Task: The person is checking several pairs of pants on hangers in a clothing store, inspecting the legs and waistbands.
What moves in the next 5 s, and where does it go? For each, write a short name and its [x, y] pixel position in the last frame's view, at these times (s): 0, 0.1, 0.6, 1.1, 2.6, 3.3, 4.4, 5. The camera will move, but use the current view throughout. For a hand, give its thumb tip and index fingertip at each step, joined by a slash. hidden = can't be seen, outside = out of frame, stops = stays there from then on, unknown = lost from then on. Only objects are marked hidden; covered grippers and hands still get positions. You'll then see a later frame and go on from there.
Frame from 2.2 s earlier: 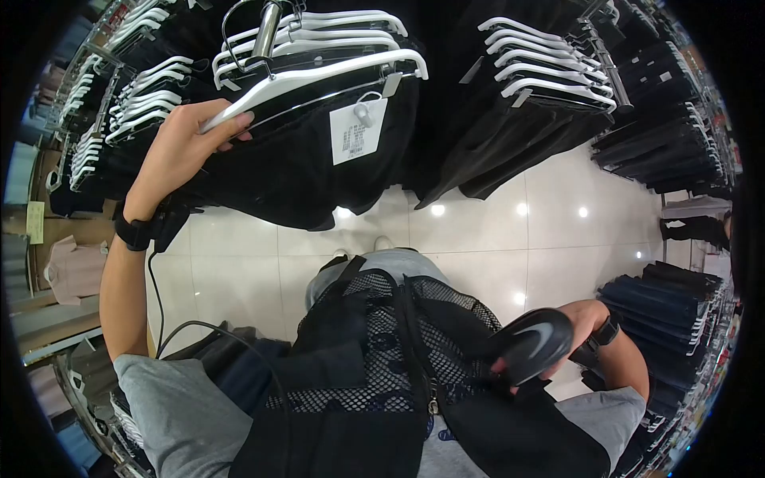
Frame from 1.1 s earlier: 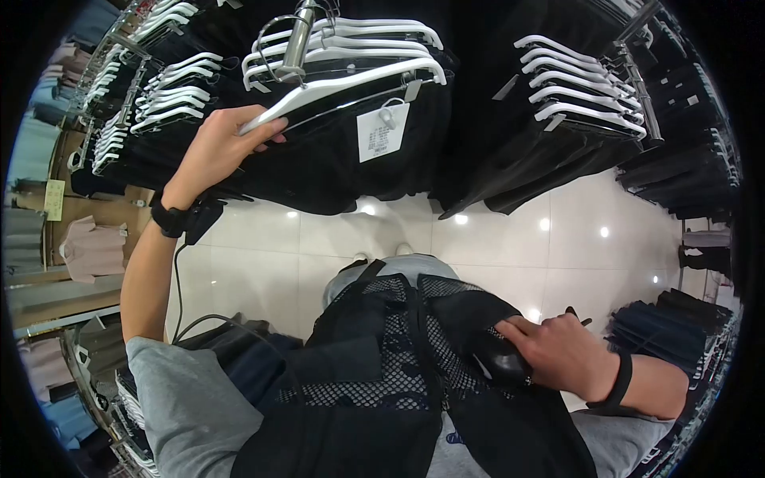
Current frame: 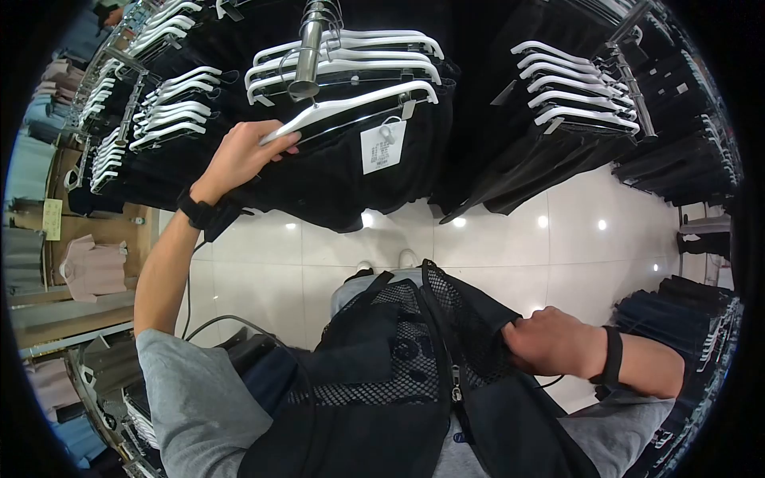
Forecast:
black handheld barcode scanner: [516, 353] [509, 353] [203, 216] stops
black tagged pants on white hanger: [353, 153] [353, 151] [343, 144] [324, 183] [330, 166] [334, 120] [318, 127] [318, 127]
bunch of black pants on white hangers: [171, 146] [171, 146] [171, 146] [171, 146] [171, 146] [171, 146] [152, 156] [157, 162]
left hand: [297, 132]/[290, 140] [300, 125]/[293, 132] [289, 115]/[284, 121] [282, 167]/[282, 167] [281, 123]/[281, 137] [254, 109]/[248, 96] [170, 153]/[170, 146] [167, 164]/[166, 161]
right hand: [515, 355]/[522, 332] [510, 356]/[515, 337] [449, 354]/[456, 344] [270, 169]/[290, 166] [350, 114]/[358, 102] [370, 94]/[369, 68] [205, 109]/[223, 91] [209, 121]/[209, 107]

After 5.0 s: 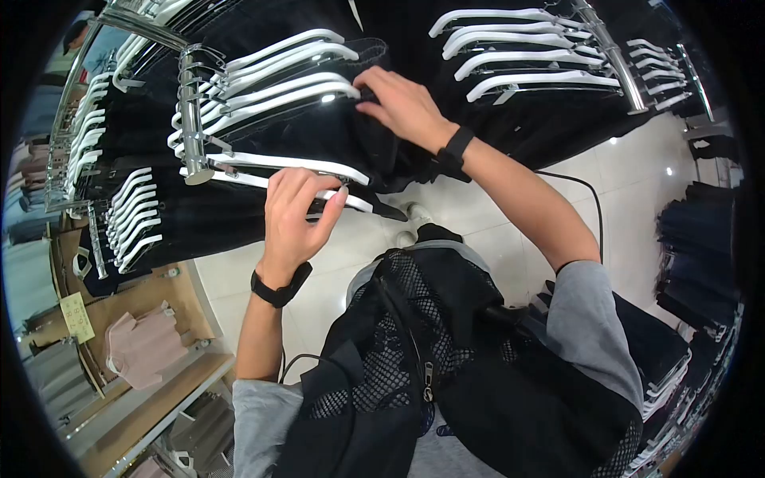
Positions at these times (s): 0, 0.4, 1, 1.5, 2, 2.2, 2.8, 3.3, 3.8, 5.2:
black drawstring pants on white hanger: [299, 98] [299, 98] [299, 98] [308, 106] [305, 111] [302, 115] [289, 124] [298, 114] [448, 103] [552, 186]
bunch of black pants on white hangers: [281, 191] [284, 193] [286, 177] [290, 177] [289, 182] [288, 181] [289, 175] [285, 176] [295, 145] [284, 106]
left hand: [337, 188]/[332, 184] [345, 190]/[345, 181] [336, 168]/[338, 154] [347, 155]/[344, 143] [339, 158]/[345, 151] [341, 161]/[347, 151] [300, 175]/[284, 145] [311, 166]/[290, 138] [297, 105]/[281, 80] [286, 69]/[272, 51]
right hand: [362, 108]/[359, 86] [356, 76]/[352, 56] [373, 144]/[371, 125] [361, 86]/[346, 78] [356, 82]/[356, 73] [335, 99]/[333, 77] [279, 120]/[291, 119] [359, 97]/[349, 98] [574, 134]/[565, 137] [655, 230]/[659, 229]

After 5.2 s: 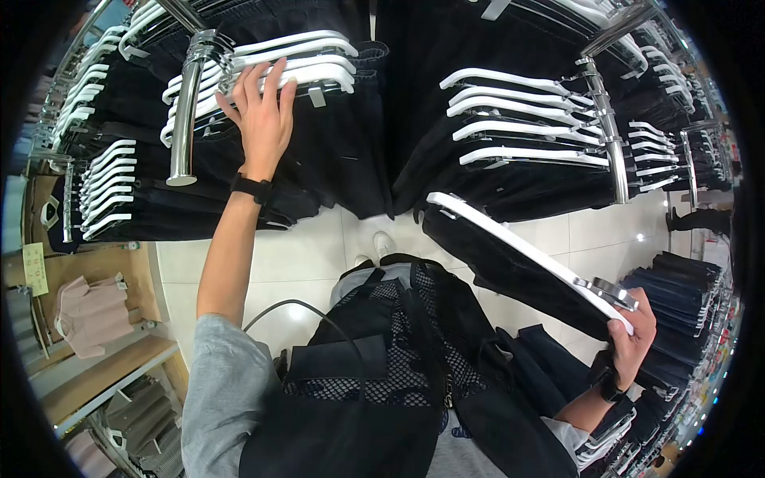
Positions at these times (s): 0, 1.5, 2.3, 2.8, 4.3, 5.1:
black drawstring pants on white hanger: [520, 269] [252, 206] [286, 184] [258, 208] [259, 214] [287, 200]
bunch of black pants on white hangers: [281, 119] [264, 98] stops
left hand: [293, 83]/[285, 60] [212, 178]/[208, 159] [221, 173]/[218, 154] [224, 179]/[218, 157] [231, 178]/[219, 154] [217, 163]/[219, 153]
right hand: [609, 318]/[615, 315] [328, 135]/[340, 118] [277, 212]/[283, 192] [254, 236]/[241, 246] [236, 265]/[213, 278] [363, 222]/[369, 208]

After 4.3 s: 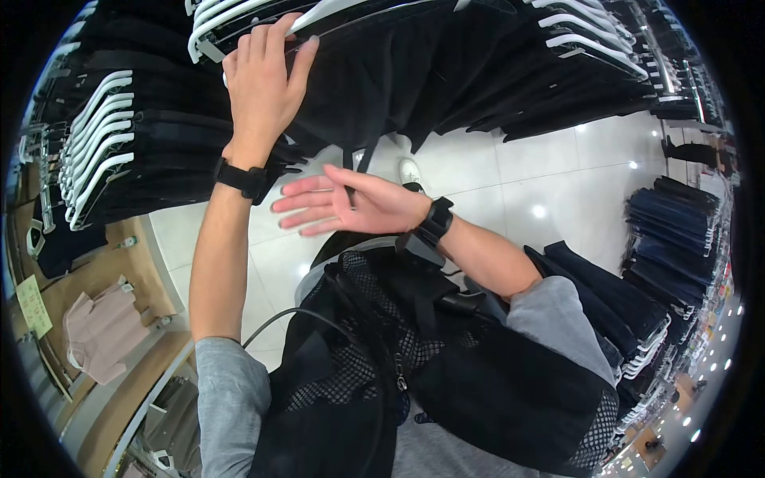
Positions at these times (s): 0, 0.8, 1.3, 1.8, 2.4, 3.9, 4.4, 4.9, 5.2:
black drawstring pants on white hanger: [365, 78] [396, 65] [387, 59] [389, 69] [432, 86] [427, 93] [422, 78] [414, 83] [421, 86]
left hand: [314, 41]/[297, 15] [303, 18]/[293, 16] [304, 13]/[286, 18] [292, 21]/[278, 24] [293, 16]/[282, 17] [425, 117]/[413, 144] [441, 127]/[426, 144] [452, 124]/[437, 139] [453, 113]/[438, 135]
right hand: [327, 155]/[283, 188] [441, 114]/[440, 102] [439, 75]/[448, 62] [438, 85]/[445, 85] [485, 103]/[515, 125] [485, 137]/[490, 139] [471, 131]/[477, 111] [474, 152]/[467, 128] [488, 149]/[479, 149]

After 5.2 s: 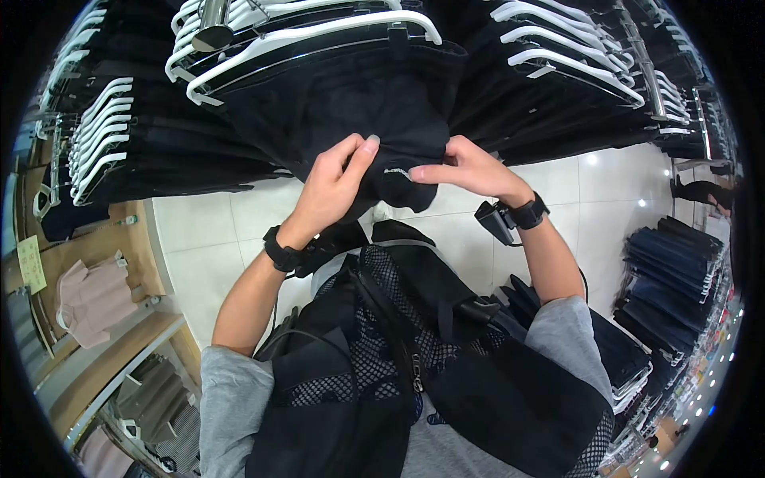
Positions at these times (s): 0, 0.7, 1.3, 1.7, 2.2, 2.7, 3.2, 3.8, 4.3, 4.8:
black drawstring pants on white hanger: [347, 114] [339, 117] [354, 102] [341, 96] [311, 126] [289, 151] [309, 151] [317, 171] [327, 158] [327, 153]
left hand: [373, 140]/[363, 161] [339, 157]/[335, 146] [292, 128]/[281, 119] [303, 155]/[302, 156] [278, 183]/[287, 179] [223, 193]/[240, 182] [215, 202]/[236, 175] [237, 217]/[281, 182] [223, 188]/[269, 158] [217, 226]/[272, 179]
right hand: [411, 177]/[412, 176] [398, 172]/[405, 154] [447, 118]/[456, 104] [463, 136]/[463, 131] [359, 184]/[361, 191] [359, 173]/[342, 187] [376, 185]/[353, 187] [410, 216]/[375, 175] [462, 204]/[422, 161] [493, 231]/[428, 154]

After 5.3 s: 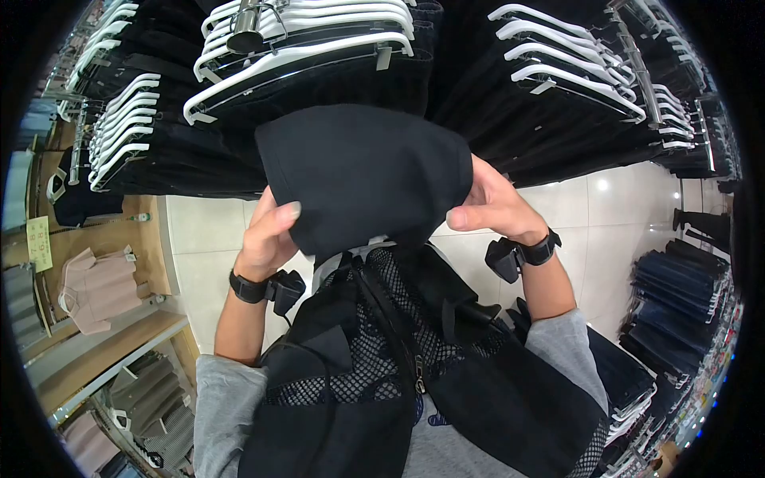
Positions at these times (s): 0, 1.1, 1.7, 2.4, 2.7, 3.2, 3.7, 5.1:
black drawstring pants on white hanger: [353, 143] [361, 141] [348, 129] [338, 125] [335, 129] [332, 135] [331, 132] [342, 135]
left hand: [293, 209]/[311, 161] [333, 172]/[328, 136] [362, 175]/[363, 177] [373, 186]/[360, 149] [346, 174]/[330, 165] [334, 177]/[323, 177] [335, 177]/[320, 180] [300, 157]/[318, 169]
right hand: [446, 218]/[419, 152] [433, 179]/[420, 170] [389, 162]/[403, 187] [391, 164]/[402, 156] [390, 179]/[408, 166] [400, 183]/[412, 183] [395, 182]/[366, 144] [420, 158]/[413, 173]

